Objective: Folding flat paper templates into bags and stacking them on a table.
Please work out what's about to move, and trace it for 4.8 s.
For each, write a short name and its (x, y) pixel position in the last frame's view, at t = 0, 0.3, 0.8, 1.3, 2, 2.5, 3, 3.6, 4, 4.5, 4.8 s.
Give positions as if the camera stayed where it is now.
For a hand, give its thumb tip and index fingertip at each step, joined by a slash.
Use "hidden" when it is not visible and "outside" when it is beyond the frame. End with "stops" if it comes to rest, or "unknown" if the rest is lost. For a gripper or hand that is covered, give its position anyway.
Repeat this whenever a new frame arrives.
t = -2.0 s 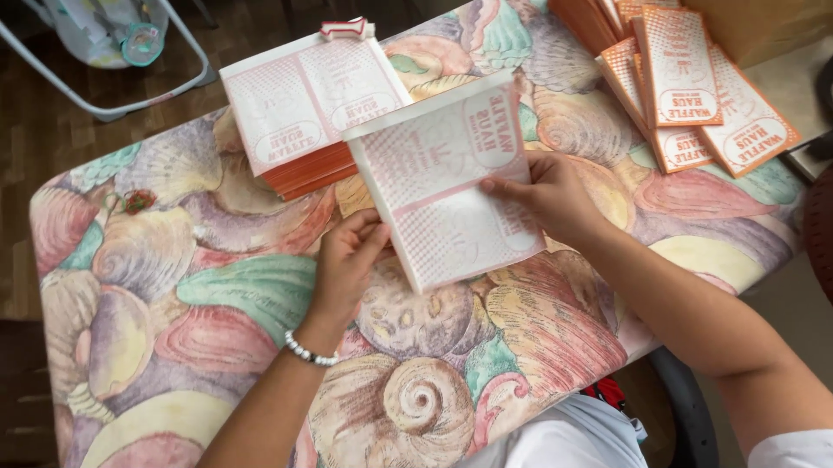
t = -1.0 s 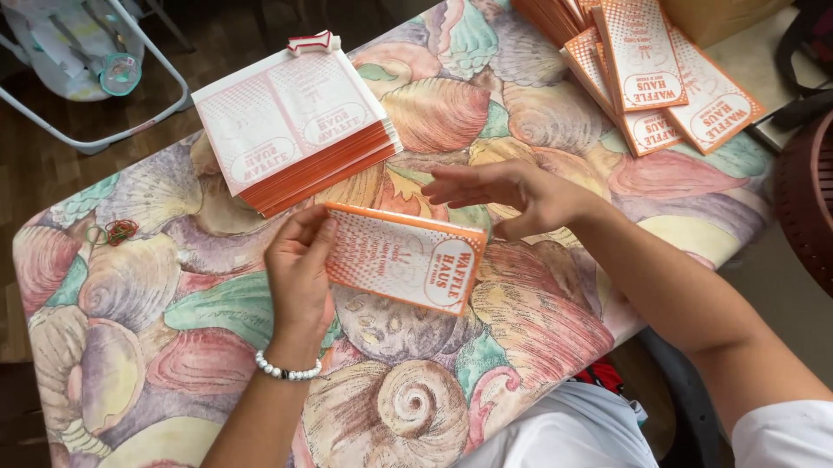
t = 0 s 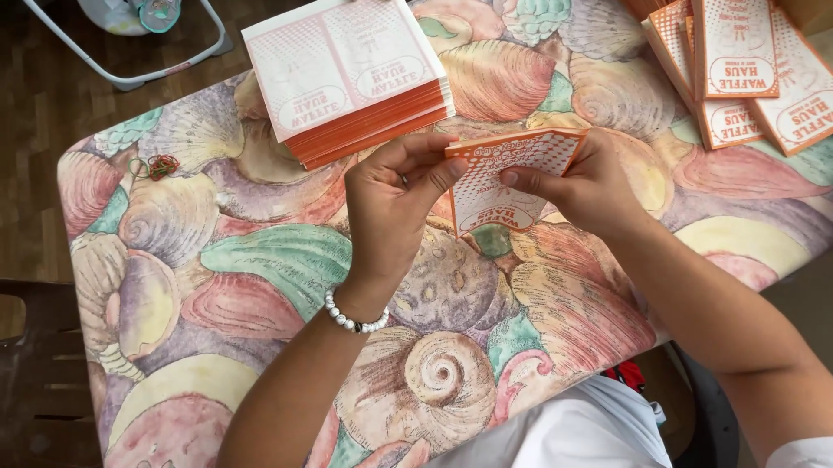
orange and white Waffle Haus paper template: (508, 179) (503, 182) (500, 188) (501, 188) (461, 209) (493, 201) (500, 200) (514, 208) (513, 206) (517, 211) (536, 227)
left hand: (466, 165)/(455, 143) (462, 163)/(450, 146) (462, 165)/(448, 151) (461, 163)/(450, 152) (449, 160)/(439, 166) (460, 178)/(456, 167) (468, 180)/(463, 172) (480, 189)/(476, 174) (475, 181)/(473, 168) (474, 180)/(476, 166) (477, 184)/(481, 173)
right hand: (505, 180)/(503, 159) (502, 185)/(497, 163) (500, 189)/(490, 169) (502, 189)/(494, 170) (510, 229)/(510, 204) (539, 203)/(547, 115) (554, 189)/(556, 162) (588, 188)/(598, 168) (579, 175)/(598, 163) (578, 178)/(594, 163) (589, 174)/(604, 166)

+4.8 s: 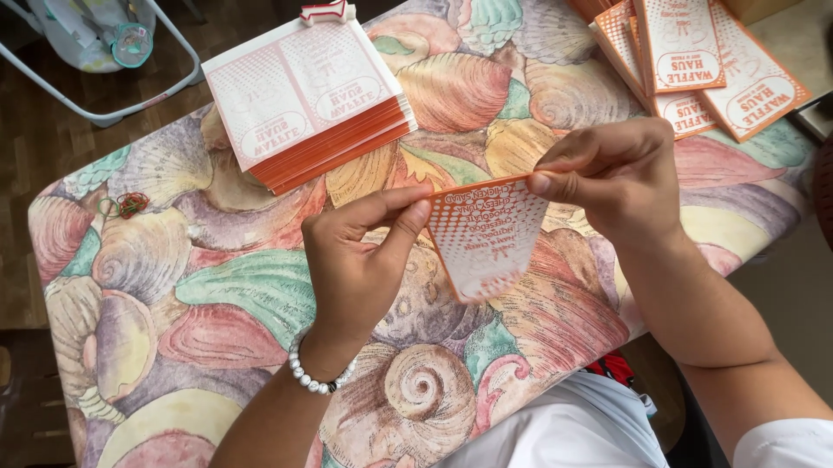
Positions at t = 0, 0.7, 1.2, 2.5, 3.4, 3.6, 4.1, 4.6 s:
orange and white Waffle Haus paper template: (487, 237) (484, 196) (505, 209) (500, 205) (498, 208) (499, 205) (488, 210) (493, 205)
left hand: (423, 201)/(426, 189) (411, 206)/(406, 201) (439, 221)/(440, 219) (453, 262)/(452, 207) (450, 262)/(458, 210) (449, 259)/(458, 212) (452, 265)/(459, 212) (460, 255)/(457, 207)
right hand: (533, 181)/(548, 172) (421, 237)/(438, 228) (465, 262)/(476, 259) (525, 214)/(513, 202) (540, 255)/(522, 250) (546, 244)/(533, 241) (507, 202)/(474, 163) (558, 186)/(529, 163)

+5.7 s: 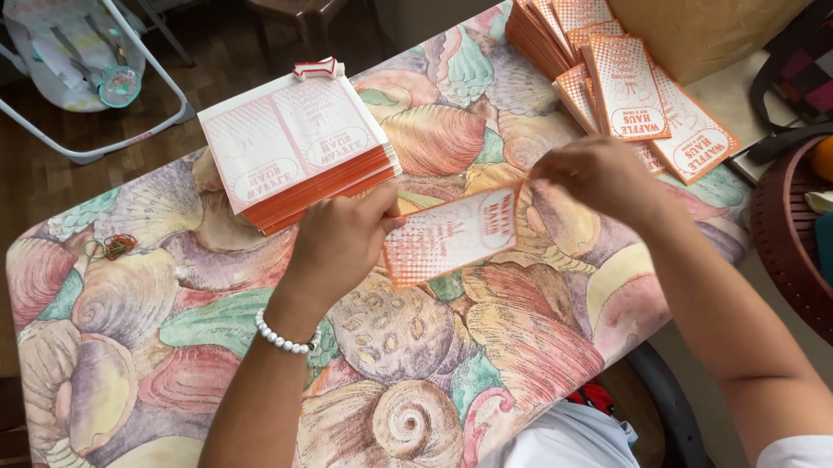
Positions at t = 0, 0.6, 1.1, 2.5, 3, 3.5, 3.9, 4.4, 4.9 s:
orange and white Waffle Haus paper template: (452, 235) (457, 219) (573, 33) (675, 133) stops
orange and white Waffle Haus paper template: hidden hidden (291, 132) (289, 133) (291, 135) (291, 135) (292, 137) (308, 162) (398, 165)
left hand: (400, 223)/(391, 220) (406, 218)/(390, 207) (268, 218)/(255, 181) (249, 174)/(240, 172) (246, 173)/(206, 159) (253, 173)/(241, 176) (252, 162)/(238, 163) (331, 190)/(282, 133) (334, 168)/(327, 151)
right hand: (533, 189)/(530, 187) (464, 200)/(460, 198) (551, 19)/(565, 1) (278, 152)/(270, 150) (278, 165)/(286, 160) (280, 143)/(282, 139) (273, 166)/(273, 160) (352, 156)/(326, 78) (466, 166)/(463, 120)

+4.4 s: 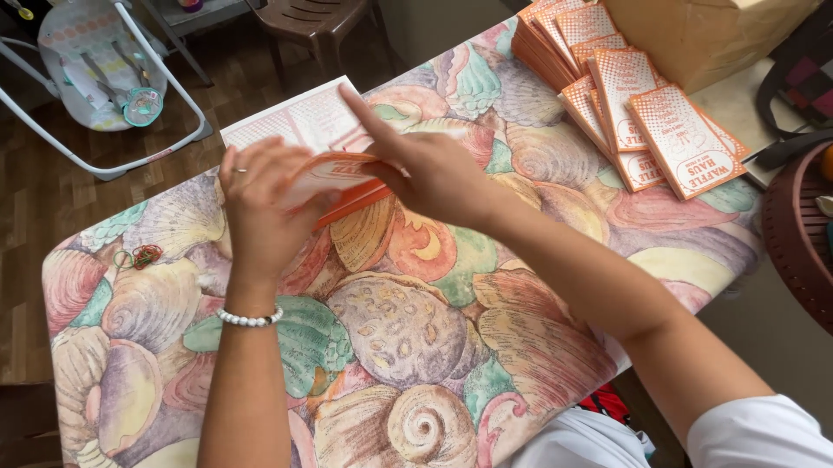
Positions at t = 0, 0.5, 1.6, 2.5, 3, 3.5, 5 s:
orange and white Waffle Haus paper template: (332, 172) (414, 174) (363, 290) (368, 296) (369, 268) (411, 199) (408, 209)
left hand: (353, 197)/(308, 146) (356, 178)/(348, 162) (315, 261)/(312, 254) (316, 267)/(311, 240) (328, 251)/(319, 229) (354, 214)/(344, 200) (325, 241)/(335, 229)
right hand: (373, 165)/(352, 94) (480, 174)/(476, 131) (448, 221)/(405, 188) (334, 85)/(329, 82) (443, 189)/(429, 146) (485, 178)/(487, 146) (463, 208)/(469, 164)

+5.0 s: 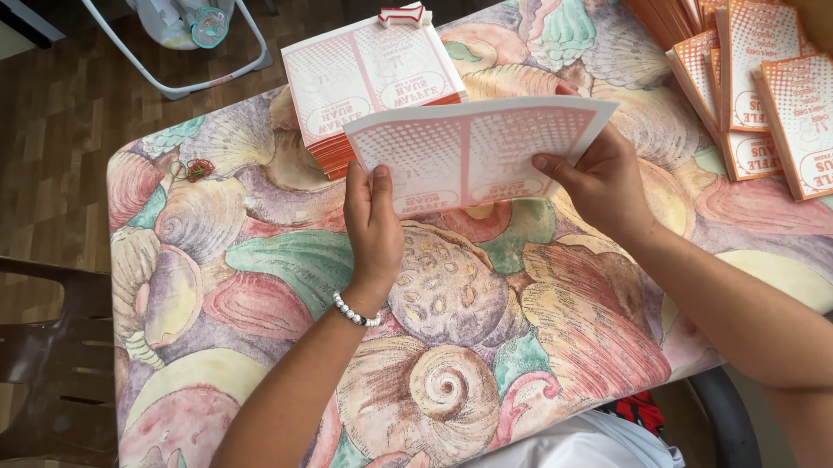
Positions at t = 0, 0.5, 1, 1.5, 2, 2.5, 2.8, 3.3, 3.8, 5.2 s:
orange and white Waffle Haus paper template: (469, 156) (471, 154) (475, 155) (473, 160) (475, 156) (466, 171) (508, 282) (496, 271) stops
left hand: (375, 178)/(386, 168) (371, 181)/(382, 173) (378, 176)/(389, 164) (387, 182)/(383, 158) (388, 176)/(401, 181) (387, 189)/(397, 208) (396, 259)/(400, 237) (408, 235)/(412, 226) (408, 232)/(407, 227) (421, 229)/(408, 237)
right hand: (532, 162)/(550, 112) (531, 167)/(541, 140) (526, 173)/(534, 143) (520, 173)/(535, 149) (515, 143)/(645, 22) (449, 116)/(475, 126) (470, 197)/(475, 198) (462, 214)/(459, 213) (485, 203)/(452, 212) (474, 230)/(437, 222)

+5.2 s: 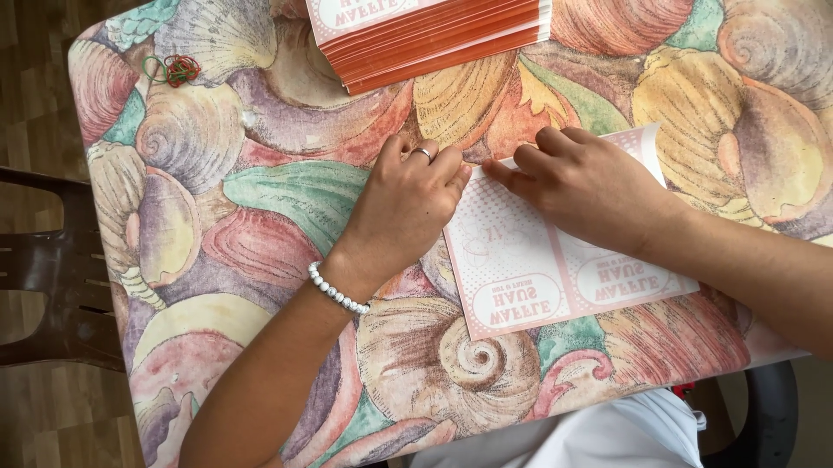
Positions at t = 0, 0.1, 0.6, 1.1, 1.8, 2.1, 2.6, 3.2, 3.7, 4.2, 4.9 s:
left hand: (470, 174)/(450, 181) (470, 172)/(452, 179) (439, 184)/(423, 202) (474, 206)/(480, 171) (466, 207)/(482, 172) (465, 208)/(484, 171) (462, 210)/(487, 165) (450, 211)/(493, 166) (469, 212)/(490, 169) (456, 210)/(476, 174) (502, 184)/(499, 164)
right hand: (535, 177)/(489, 164) (533, 178)/(488, 163) (535, 179)/(485, 163) (523, 177)/(532, 173) (574, 162)/(578, 161) (604, 157)/(602, 154) (655, 141)/(623, 141) (633, 151)/(613, 136) (559, 171)/(554, 159) (612, 150)/(614, 149) (640, 145)/(648, 154)

